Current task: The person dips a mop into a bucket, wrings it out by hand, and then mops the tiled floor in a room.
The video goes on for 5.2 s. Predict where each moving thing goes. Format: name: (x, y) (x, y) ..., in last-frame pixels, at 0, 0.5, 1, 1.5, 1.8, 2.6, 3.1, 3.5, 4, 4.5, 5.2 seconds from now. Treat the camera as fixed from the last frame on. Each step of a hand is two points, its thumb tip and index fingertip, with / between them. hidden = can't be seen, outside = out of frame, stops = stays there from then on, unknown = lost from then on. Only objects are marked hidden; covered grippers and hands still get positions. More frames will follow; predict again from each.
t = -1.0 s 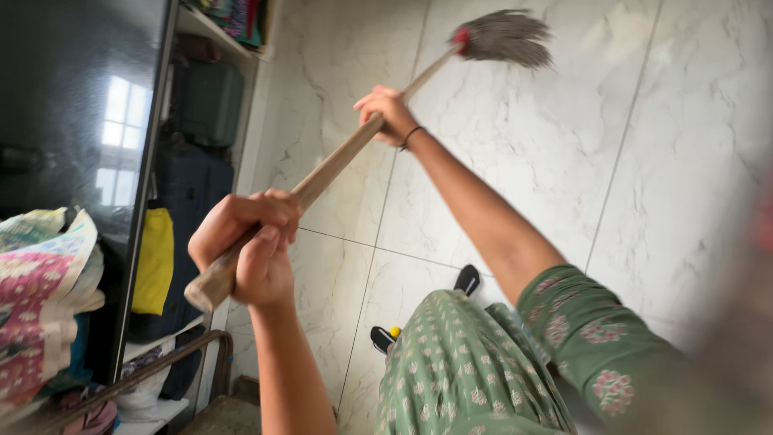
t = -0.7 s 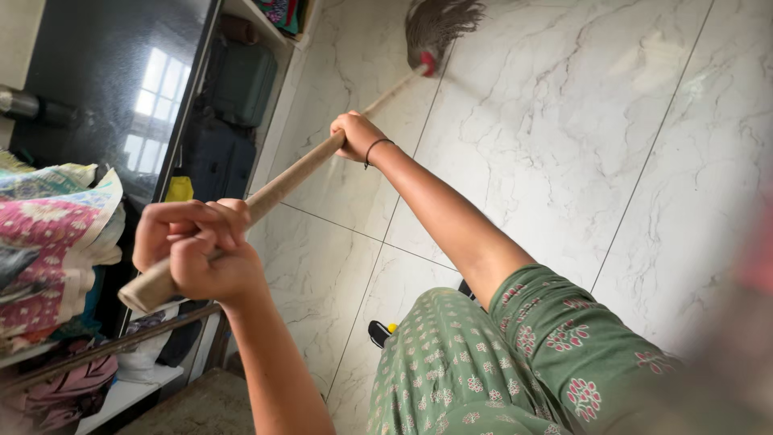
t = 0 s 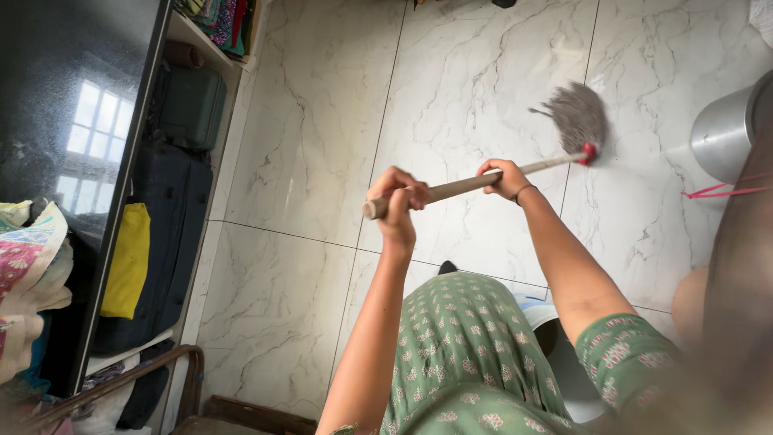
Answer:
wooden-handled string mop: (486, 180) (376, 193) (277, 242) (431, 224) (497, 230) (286, 257) (378, 255) (544, 268) (445, 265) (320, 355) (501, 242)
left hand: (399, 188)/(410, 189) (270, 265)/(270, 265) (118, 374)/(128, 361) (319, 256)/(326, 261) (414, 244)/(416, 248) (125, 359)/(127, 343) (193, 292)/(190, 291) (470, 262)/(488, 269) (358, 254)/(368, 265) outside (434, 245)/(426, 240)
right hand: (481, 186)/(478, 178) (391, 184)/(379, 185) (288, 247)/(289, 231) (428, 226)/(439, 218) (484, 235)/(498, 229) (294, 256)/(306, 242) (375, 249)/(387, 249) (518, 263)/(534, 262) (419, 255)/(430, 254) (312, 338)/(318, 329) (485, 240)/(486, 239)

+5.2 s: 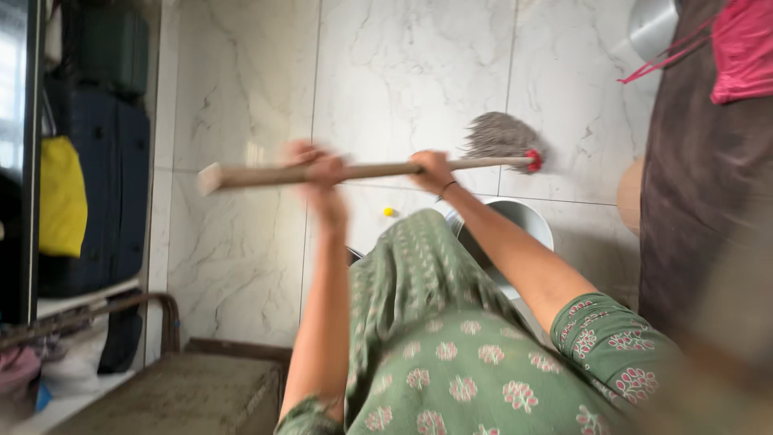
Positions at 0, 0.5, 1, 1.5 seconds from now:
wooden-handled string mop: (411, 168) (553, 82) outside (406, 43)
left hand: (319, 168)/(311, 164) (570, 68)/(559, 75) (482, 0)/(460, 9) (352, 36)/(343, 37)
right hand: (408, 174)/(409, 173) (541, 79)/(546, 83) (487, 18)/(491, 13) (414, 62)/(419, 67)

